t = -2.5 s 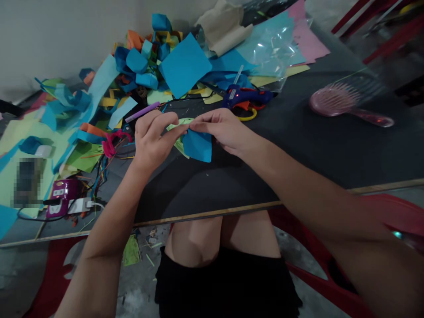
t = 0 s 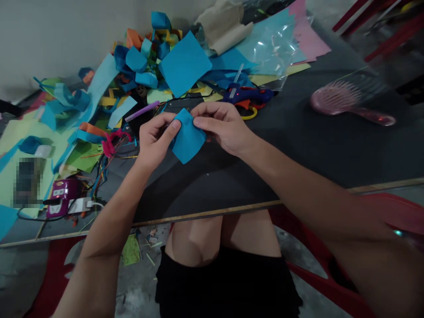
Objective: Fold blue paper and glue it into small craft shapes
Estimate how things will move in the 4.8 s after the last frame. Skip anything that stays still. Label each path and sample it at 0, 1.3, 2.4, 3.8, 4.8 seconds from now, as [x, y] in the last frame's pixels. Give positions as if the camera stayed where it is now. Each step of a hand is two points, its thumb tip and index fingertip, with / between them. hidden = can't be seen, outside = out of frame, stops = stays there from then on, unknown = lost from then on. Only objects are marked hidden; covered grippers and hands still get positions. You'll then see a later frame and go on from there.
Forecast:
small blue paper square: [187, 137] [175, 151] [175, 150] [173, 152] [178, 148]
left hand: [178, 121]/[179, 127] [186, 130]/[182, 136] [184, 131]/[183, 135] [184, 131]/[183, 136] [184, 128]/[178, 140]
right hand: [189, 117]/[187, 121] [190, 133]/[184, 133] [190, 132]/[187, 134] [188, 137]/[180, 123] [190, 133]/[189, 123]

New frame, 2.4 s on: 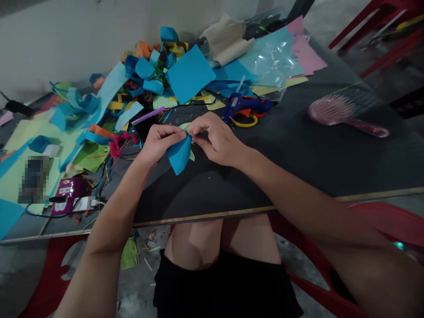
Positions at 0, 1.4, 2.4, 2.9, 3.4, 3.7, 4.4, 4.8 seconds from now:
small blue paper square: [180, 153] [178, 154] [183, 151] [185, 152] [185, 150] [188, 139] [192, 136] [194, 142]
left hand: [189, 135]/[187, 139] [189, 136]/[187, 140] [189, 132]/[182, 144] [188, 134]/[183, 144] [188, 131]/[182, 142] [182, 123]/[182, 131] [185, 126]/[182, 123] [190, 128]/[186, 125]
right hand: [194, 136]/[191, 138] [193, 141]/[186, 128] [195, 137]/[194, 128] [193, 139]/[193, 132] [193, 139]/[193, 131] [195, 132]/[194, 108] [197, 123]/[193, 124] [195, 126]/[192, 126]

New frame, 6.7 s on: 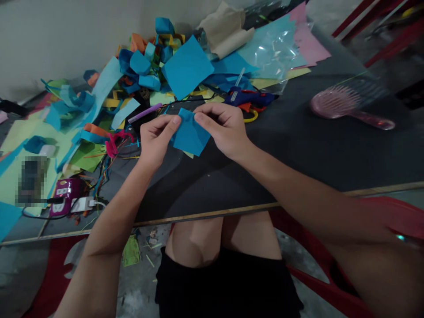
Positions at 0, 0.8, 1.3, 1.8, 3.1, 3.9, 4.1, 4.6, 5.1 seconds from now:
small blue paper square: [190, 133] [195, 104] [194, 106] [196, 105] [193, 107] stops
left hand: [179, 118]/[182, 125] [189, 124]/[188, 124] [189, 128]/[190, 127] [191, 131]/[192, 127] [190, 130]/[188, 128] [188, 131]/[187, 128] [188, 132]/[189, 129] [185, 125]/[186, 123] [188, 127]/[189, 125]
right hand: [198, 115]/[192, 120] [194, 123]/[189, 120] [195, 124]/[192, 124] [194, 124]/[193, 126] [192, 122]/[194, 127] [192, 123]/[193, 129] [192, 122]/[195, 129] [190, 127]/[198, 111] [191, 128]/[195, 114]

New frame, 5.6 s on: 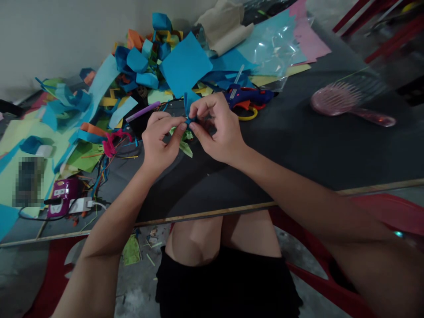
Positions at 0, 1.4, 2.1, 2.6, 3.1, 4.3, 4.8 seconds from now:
small blue paper square: [189, 107] [191, 106] [196, 120] [196, 129] [201, 119] [185, 134] [181, 131]
dark blue hot glue gun: [248, 95] [248, 95] [248, 95] [248, 95] [248, 95] [248, 95] [236, 99]
left hand: [186, 125]/[187, 124] [187, 124]/[186, 124] [170, 119]/[178, 122] [173, 119]/[177, 122] [192, 139]/[184, 109] [185, 129]/[182, 117] [173, 122]/[173, 129]
right hand: [188, 127]/[190, 116] [187, 127]/[191, 112] [189, 125]/[191, 97] [190, 126]/[184, 123] [199, 111]/[190, 110] [188, 140]/[184, 134] [244, 101]/[244, 96]

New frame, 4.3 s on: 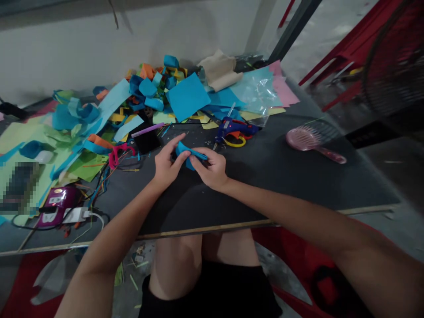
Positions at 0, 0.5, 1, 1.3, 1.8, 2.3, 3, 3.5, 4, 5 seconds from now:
dark blue hot glue gun: [235, 128] [231, 128] [291, 66] [226, 106] [229, 117] stops
left hand: [189, 151]/[186, 139] [178, 143]/[177, 148] [177, 145]/[176, 150] [179, 145]/[177, 150] [182, 147]/[181, 152] [185, 151]/[185, 147] [183, 155]/[183, 156] [181, 159]/[182, 162] [185, 155]/[182, 159] [188, 154]/[191, 155]
right hand: [190, 160]/[188, 154] [238, 130]/[238, 126] [241, 97]/[238, 95] [235, 108]/[233, 108] [198, 138]/[195, 140] [192, 152]/[189, 154] [192, 157]/[188, 158] [194, 160]/[187, 163] [192, 159]/[189, 160] [196, 154]/[190, 155]

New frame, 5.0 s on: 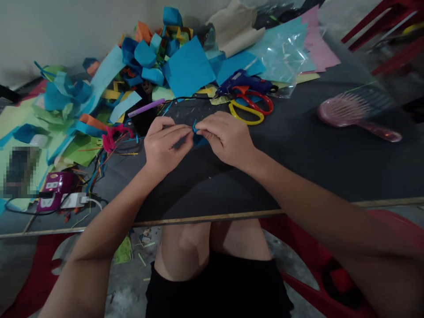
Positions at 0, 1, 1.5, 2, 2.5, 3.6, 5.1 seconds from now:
left hand: [190, 132]/[193, 133] [189, 131]/[192, 135] [190, 130]/[192, 136] [190, 130]/[193, 137] [189, 129]/[192, 136] [190, 131]/[192, 128] [183, 136]/[184, 137]

